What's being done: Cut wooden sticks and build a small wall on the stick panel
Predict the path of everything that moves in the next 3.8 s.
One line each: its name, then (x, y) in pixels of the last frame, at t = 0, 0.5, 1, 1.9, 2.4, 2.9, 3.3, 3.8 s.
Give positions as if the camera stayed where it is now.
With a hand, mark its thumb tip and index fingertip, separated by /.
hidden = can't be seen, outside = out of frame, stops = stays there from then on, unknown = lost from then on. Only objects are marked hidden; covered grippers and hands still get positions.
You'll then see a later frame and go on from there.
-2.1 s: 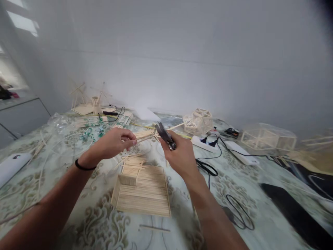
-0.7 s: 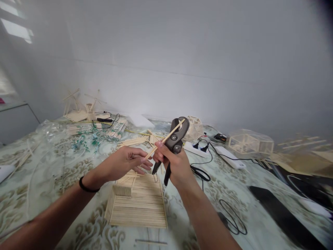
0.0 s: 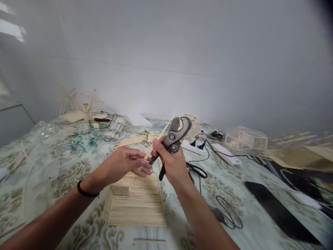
black pipe cutter: (172, 140) (158, 148) (159, 146) (155, 165) (158, 149) (140, 164) (168, 143) (159, 144)
thin wooden stick: (159, 140) (141, 130) (141, 134) (165, 158) (155, 147) (137, 167) (127, 176) (136, 171)
left hand: (150, 160)/(150, 165) (139, 149)/(140, 153) (138, 152)/(139, 158) (142, 177)/(141, 185) (126, 163)/(126, 164) (136, 175)/(149, 153) (136, 167)/(145, 149) (141, 160)/(140, 152)
right hand: (155, 139)/(157, 144) (150, 148)/(150, 154) (152, 149)/(152, 152) (151, 154)/(154, 157) (158, 153)/(161, 154) (144, 166)/(142, 163) (151, 148)/(151, 153) (144, 149)/(148, 158)

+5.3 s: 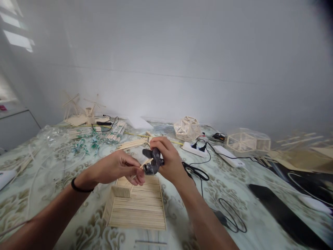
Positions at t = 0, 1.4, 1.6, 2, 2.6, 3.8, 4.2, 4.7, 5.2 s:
black pipe cutter: (153, 162) (178, 138) (178, 137) (169, 140) (153, 145) (174, 140) (156, 156) (153, 161) (150, 154)
thin wooden stick: hidden hidden hidden (128, 146) (128, 140) (150, 141) (156, 147) (159, 153) (150, 152)
left hand: (144, 170)/(143, 181) (118, 154)/(121, 155) (119, 154)/(119, 156) (118, 151)/(117, 153) (131, 145)/(132, 150) (143, 159)/(144, 163) (142, 169)/(145, 175) (141, 174)/(142, 181) (131, 162)/(134, 158)
right hand: (155, 154)/(150, 151) (166, 139)/(174, 154) (165, 138)/(172, 154) (158, 142)/(164, 156) (148, 149)/(147, 149) (159, 139)/(158, 143) (159, 155)/(153, 148) (156, 159)/(153, 159) (153, 159)/(155, 162)

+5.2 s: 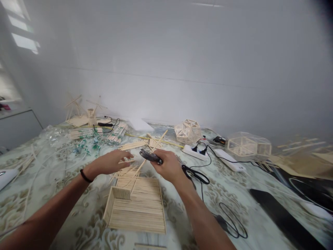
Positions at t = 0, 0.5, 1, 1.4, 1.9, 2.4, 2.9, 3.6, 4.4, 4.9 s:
black pipe cutter: (151, 156) (147, 160) (141, 166) (169, 146) (162, 147) (151, 151) (158, 147) (163, 155) (152, 166) (171, 143)
thin wooden stick: (150, 154) (146, 156) (135, 169) (126, 178) (132, 186) (136, 167) (143, 161) (142, 165) (142, 170) hidden
left hand: (132, 164)/(135, 159) (140, 173)/(147, 143) (136, 176)/(148, 153) (133, 166)/(145, 148) (142, 178)/(154, 168) (142, 166)/(138, 169) (145, 160)/(146, 169) (146, 170)/(146, 179) (144, 178)/(142, 186) (131, 165)/(127, 172)
right hand: (153, 161)/(156, 164) (148, 164)/(151, 167) (142, 170)/(149, 174) (153, 146)/(151, 154) (147, 152)/(149, 155) (138, 161)/(142, 165) (143, 153)/(148, 160) (161, 154)/(158, 151) (155, 161)/(151, 159) (161, 145)/(170, 159)

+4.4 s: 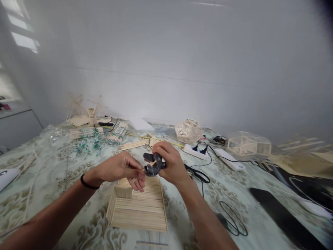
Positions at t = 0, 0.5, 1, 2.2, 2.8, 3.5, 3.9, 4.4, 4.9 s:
black pipe cutter: (153, 165) (173, 142) (183, 137) (155, 146) (171, 144) (166, 143) (167, 150) (154, 165) (155, 166)
thin wooden stick: hidden hidden hidden (139, 144) (155, 146) (155, 144) (150, 131) (164, 154) (164, 155)
left hand: (147, 177)/(144, 185) (133, 164)/(128, 171) unknown
right hand: (156, 160)/(153, 158) (163, 144)/(171, 158) (170, 139)/(176, 154) (157, 150)/(153, 143) (155, 143)/(155, 146) (150, 147)/(149, 148) (159, 150)/(157, 146) (155, 160)/(150, 152) (156, 162)/(153, 160)

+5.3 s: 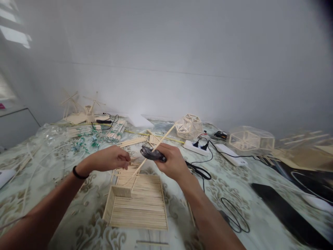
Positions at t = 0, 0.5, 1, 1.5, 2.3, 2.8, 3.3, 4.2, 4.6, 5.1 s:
black pipe cutter: (153, 154) (144, 163) (167, 143) (176, 139) (156, 145) (163, 144) (162, 143) (154, 165) (154, 161) (164, 145)
thin wooden stick: (153, 150) (142, 162) (129, 175) (126, 159) (140, 160) (147, 153) (145, 156) (145, 167) (141, 170) hidden
left hand: (130, 167)/(129, 171) (135, 174)/(148, 149) (136, 169)/(146, 150) (131, 158)/(137, 144) (144, 161)/(138, 152) (145, 159)/(145, 166) (147, 159)/(146, 167) (144, 172)/(145, 181) (145, 174)/(143, 183) (132, 165)/(125, 168)
right hand: (156, 157)/(156, 160) (147, 166)/(145, 167) (150, 147)/(152, 154) (158, 141)/(160, 146) (141, 154)/(142, 155) (145, 148)/(148, 154) (143, 150)/(148, 155) (155, 156)/(151, 154) (154, 154)/(158, 162) (155, 142)/(153, 149)

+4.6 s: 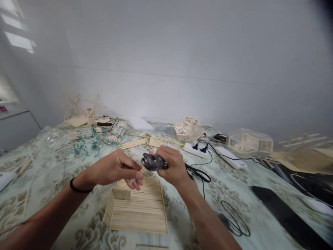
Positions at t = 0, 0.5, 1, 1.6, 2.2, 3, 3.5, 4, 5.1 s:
black pipe cutter: (154, 162) (164, 148) (153, 151) (162, 141) (171, 140) (171, 138) (146, 150) (166, 142) (169, 142)
thin wooden stick: hidden hidden hidden hidden hidden (133, 154) (139, 146) (149, 149) (152, 147)
left hand: (144, 176)/(143, 185) (132, 167)/(125, 170) (124, 154)/(123, 157) (121, 153)/(119, 155) (122, 152)/(119, 155) (122, 156)/(120, 159) (132, 149)/(128, 155) (142, 156)/(145, 164) (147, 160)/(147, 167)
right hand: (153, 156)/(157, 164) (154, 145)/(153, 151) (148, 156)/(148, 155) (153, 145)/(155, 153) (158, 142)/(160, 148) (158, 142)/(161, 148) (147, 155)/(144, 151) (147, 147)/(149, 149) (150, 146)/(153, 148)

